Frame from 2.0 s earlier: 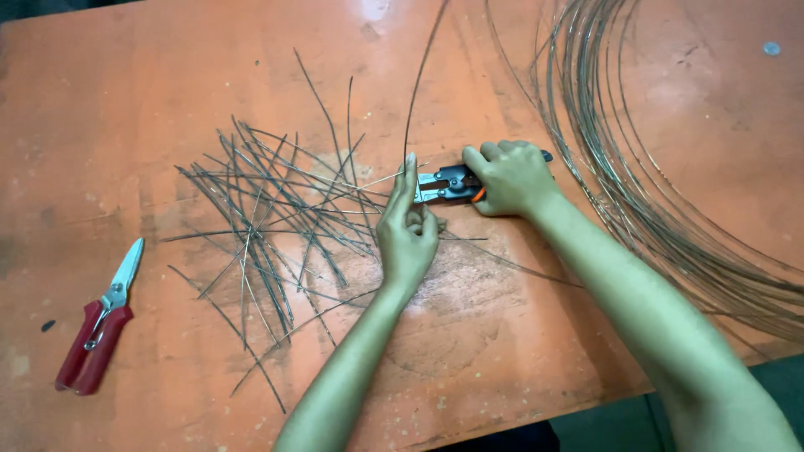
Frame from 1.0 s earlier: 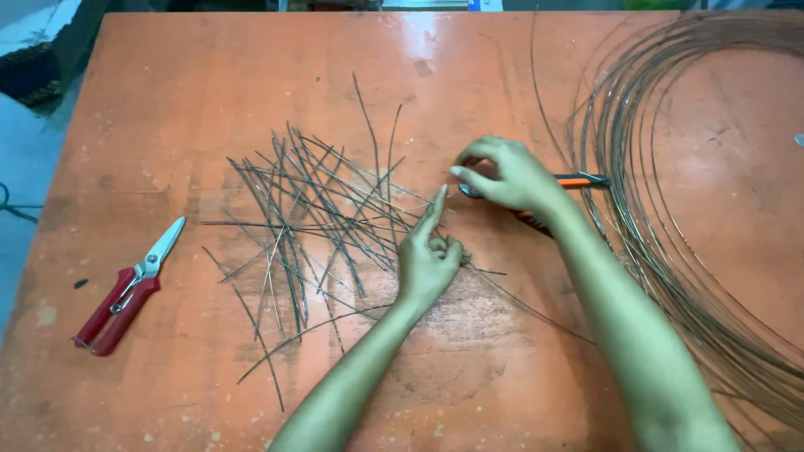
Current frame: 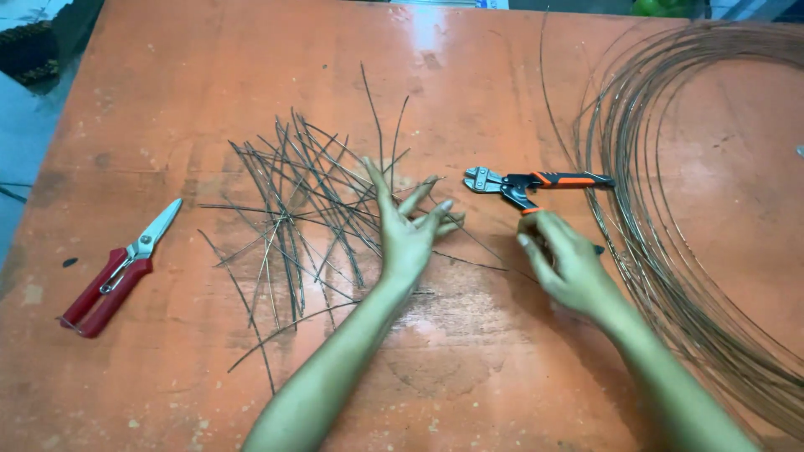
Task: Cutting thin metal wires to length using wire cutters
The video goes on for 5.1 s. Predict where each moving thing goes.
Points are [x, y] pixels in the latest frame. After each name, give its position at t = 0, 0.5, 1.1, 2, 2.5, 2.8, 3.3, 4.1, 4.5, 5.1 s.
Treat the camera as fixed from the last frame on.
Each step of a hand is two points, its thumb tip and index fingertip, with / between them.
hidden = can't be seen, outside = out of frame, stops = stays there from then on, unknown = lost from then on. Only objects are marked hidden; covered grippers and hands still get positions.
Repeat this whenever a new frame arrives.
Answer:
long wire strand: [484, 247] [475, 257] [450, 238] [446, 243] [454, 231] [483, 246] [405, 216] [424, 231] [419, 236] [428, 259]
left hand: [447, 204]/[365, 165] [401, 176]/[349, 153] [384, 169]/[391, 154] [362, 163]/[364, 148] [404, 180]/[407, 169] [400, 173]/[403, 162] [305, 131]/[305, 114] [422, 235]/[418, 188] [427, 251]/[410, 198] [427, 251]/[395, 196]
right hand: [522, 242]/[517, 227] [480, 269]/[472, 268] [450, 252]/[446, 249] [455, 255]/[454, 266] [471, 238]/[450, 250] [495, 257]/[481, 267] [405, 229]/[399, 230] [420, 235]/[415, 224] [419, 232]/[406, 234] [442, 209]/[424, 200]

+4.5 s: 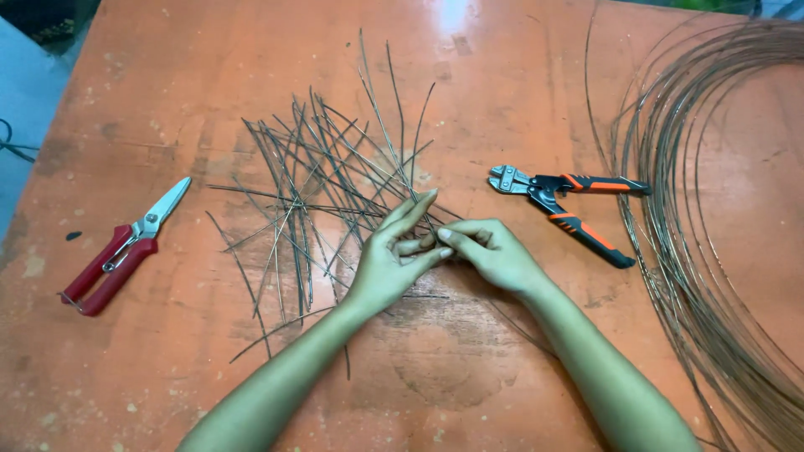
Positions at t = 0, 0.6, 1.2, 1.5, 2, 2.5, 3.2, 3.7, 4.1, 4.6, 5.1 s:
bunch of short cut wires: [323, 191] [323, 191] [323, 191] [323, 191] [323, 191] [323, 191] [323, 191] [332, 203] [352, 198] [329, 199] [343, 201]
long wire strand: [440, 239] [449, 266] [451, 268] [451, 271] [453, 276] [493, 236] [514, 236] stops
left hand: [446, 255]/[432, 196] [446, 255]/[417, 193] [447, 259]/[411, 194] [449, 259]/[390, 191] [451, 262]/[404, 204] [379, 224]/[374, 186] [312, 348]/[265, 275] [307, 276]/[293, 223] [354, 208]/[321, 151] [330, 226]/[291, 191] [288, 203]/[290, 186]
right hand: [438, 234]/[424, 234] [467, 213]/[447, 200] [563, 236]/[578, 173] [563, 236]/[575, 172] [406, 201]/[406, 181] [457, 157]/[462, 151] [385, 172]/[413, 144] [366, 209]/[365, 176] [385, 195]/[409, 155] [327, 207]/[338, 185] [321, 190]/[346, 181]

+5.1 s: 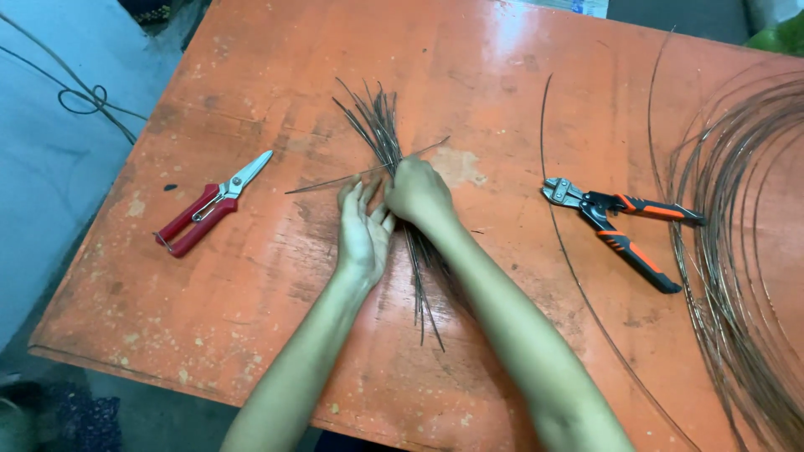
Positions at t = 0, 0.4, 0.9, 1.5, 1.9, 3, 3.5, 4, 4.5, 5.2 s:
bunch of short cut wires: [400, 195] [401, 195] [450, 114] [510, 82] [489, 100] [503, 152] [476, 156] [479, 154] [464, 149] [402, 146]
left hand: [360, 185]/[361, 172] [360, 189]/[364, 183] [375, 101]/[365, 79] outside [567, 95]/[531, 60] [573, 143]/[566, 138] [534, 140]/[538, 161] [533, 152]/[530, 156] [511, 159]/[531, 147] [418, 112]/[432, 111]
right hand: [385, 180]/[408, 176] [392, 172]/[406, 167] [431, 90]/[440, 96] [500, 65]/[509, 54] [474, 136]/[487, 113] [462, 195]/[470, 178] [454, 214]/[451, 219] [441, 213]/[444, 207] [439, 208]/[436, 218] [470, 188]/[450, 179]

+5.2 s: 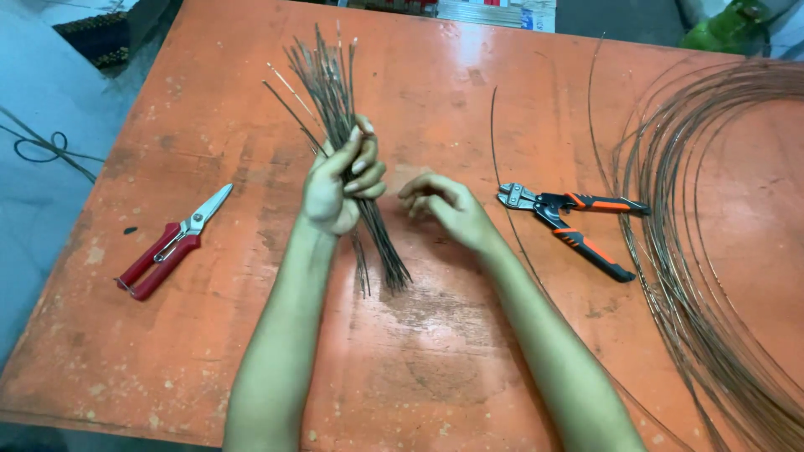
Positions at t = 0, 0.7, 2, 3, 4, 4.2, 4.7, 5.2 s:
bunch of short cut wires: [353, 163] [305, 203] [352, 209] [379, 208] [367, 200] stops
single short wire: [357, 245] [372, 204] [409, 218] [417, 210] [456, 185] [485, 172] [487, 178] [484, 194]
left hand: [359, 131]/[372, 129] [308, 168]/[312, 161] [359, 180]/[356, 168] [394, 187]/[377, 165] [426, 223]/[419, 183] [473, 243]/[470, 207] [485, 232]/[494, 202] [481, 227]/[480, 201]
right hand: [423, 197]/[403, 190] [380, 213]/[388, 203] [409, 223]/[418, 218] [415, 207]/[415, 201] [450, 184]/[453, 179] [484, 171]/[487, 165] [519, 215]/[524, 181] [535, 200]/[553, 173]

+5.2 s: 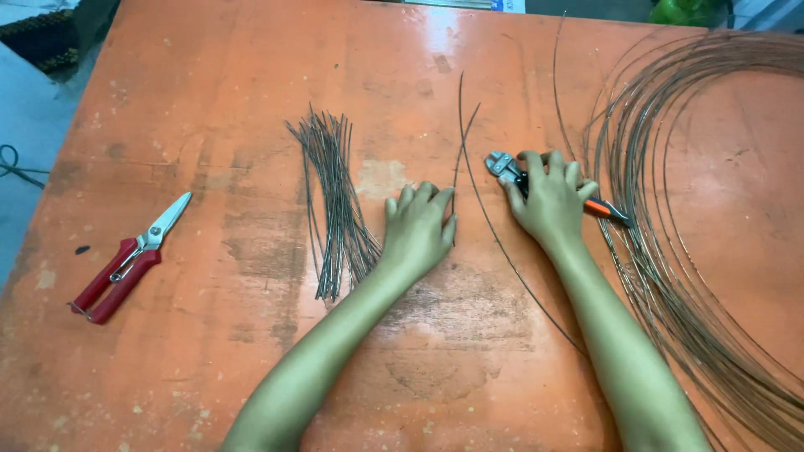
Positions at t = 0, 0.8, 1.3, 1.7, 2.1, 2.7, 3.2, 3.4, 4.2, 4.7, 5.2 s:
long wire strand: [498, 242] [479, 222] [468, 239] [456, 240] [450, 239] [439, 241] [434, 239] [434, 240] [435, 242] [436, 242] [443, 236]
single short wire: [455, 186] [458, 171] [443, 184] [434, 184] [425, 169] [412, 162] [408, 161] [406, 159] [405, 164] [407, 162] [416, 157]
left hand: [453, 220]/[451, 193] [457, 186]/[452, 182] [439, 189]/[438, 199] [444, 183]/[435, 188] [431, 187]/[429, 184] [418, 181]/[416, 169] [412, 175]/[403, 145] [409, 175]/[395, 138] [410, 174]/[403, 146] [411, 174]/[405, 145] [427, 226]/[402, 147]
right hand: [506, 188]/[523, 160] [468, 214]/[482, 208] [465, 227]/[476, 222] [461, 241]/[470, 231] [452, 242]/[447, 225] [443, 250]/[436, 244] [440, 251]/[432, 248] [441, 252]/[432, 249] [451, 239]/[432, 243] [435, 248]/[432, 241] [441, 243]/[438, 237]

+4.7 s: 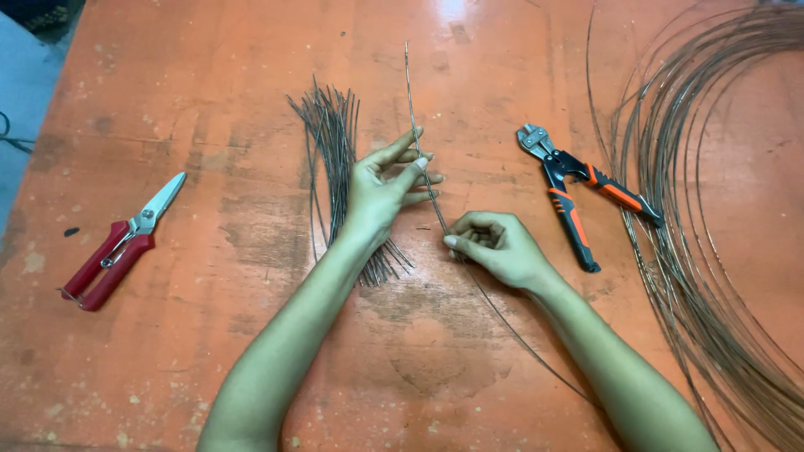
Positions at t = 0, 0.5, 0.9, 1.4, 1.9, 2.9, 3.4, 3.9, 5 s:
orange and black wire cutters: [567, 172] [567, 172] [567, 172] [567, 172] [567, 172] [580, 183] [535, 215] [521, 214] [512, 222]
long wire strand: [450, 241] [457, 236] [468, 241] [459, 239] [453, 240] [452, 243] [450, 245] [450, 246] [456, 276]
single short wire: [418, 147] [428, 143] [430, 131] [395, 106] [396, 161] stops
left hand: [423, 162]/[416, 130] [440, 222]/[414, 134] [479, 277]/[470, 204] [460, 232]/[422, 178] [462, 245]/[442, 195] [461, 255]/[441, 198] [458, 261]/[440, 201] [457, 261]/[440, 200] [447, 263]/[444, 203]
right hand: [446, 243]/[443, 235] [453, 237]/[450, 231] [456, 227]/[456, 222] [423, 185]/[422, 182] [457, 183]/[452, 165] [596, 210]/[584, 160] [546, 230]/[546, 223] [528, 232]/[529, 221] [507, 229]/[506, 198]

